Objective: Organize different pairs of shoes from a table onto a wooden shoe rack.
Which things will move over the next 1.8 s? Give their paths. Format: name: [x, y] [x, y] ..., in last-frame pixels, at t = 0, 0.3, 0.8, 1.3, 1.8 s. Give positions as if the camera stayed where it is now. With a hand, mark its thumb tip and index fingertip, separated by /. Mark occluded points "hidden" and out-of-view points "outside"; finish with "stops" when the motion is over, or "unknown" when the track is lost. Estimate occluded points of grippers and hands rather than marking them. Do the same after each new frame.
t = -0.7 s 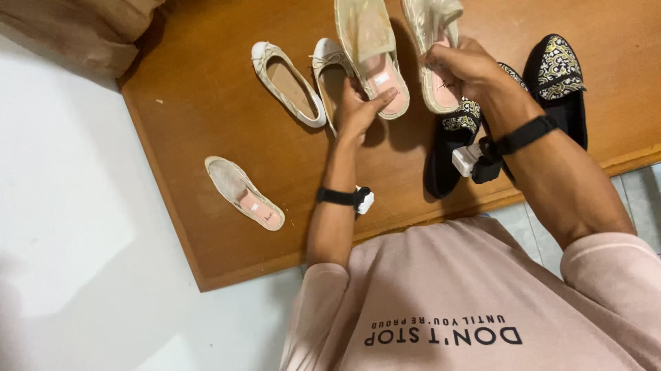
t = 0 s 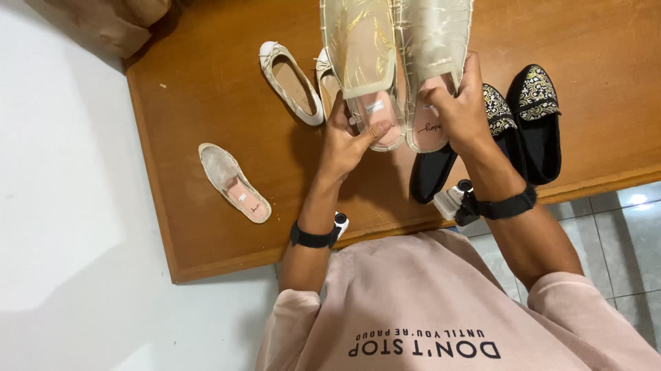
cream mesh mule with gold leaf embroidery: [360, 64] [351, 75] [343, 91] [366, 97] [580, 119]
cream mesh mule with white line embroidery: [435, 62] [424, 73] [416, 81] [435, 95] outside
left hand: [387, 125]/[364, 83] [374, 136]/[355, 95] [362, 153]/[344, 111] [385, 154]/[368, 112] [540, 197]/[545, 132]
right hand: [426, 93]/[445, 57] [431, 103]/[433, 66] [414, 122]/[427, 80] [415, 153]/[446, 93] [594, 203]/[655, 160]

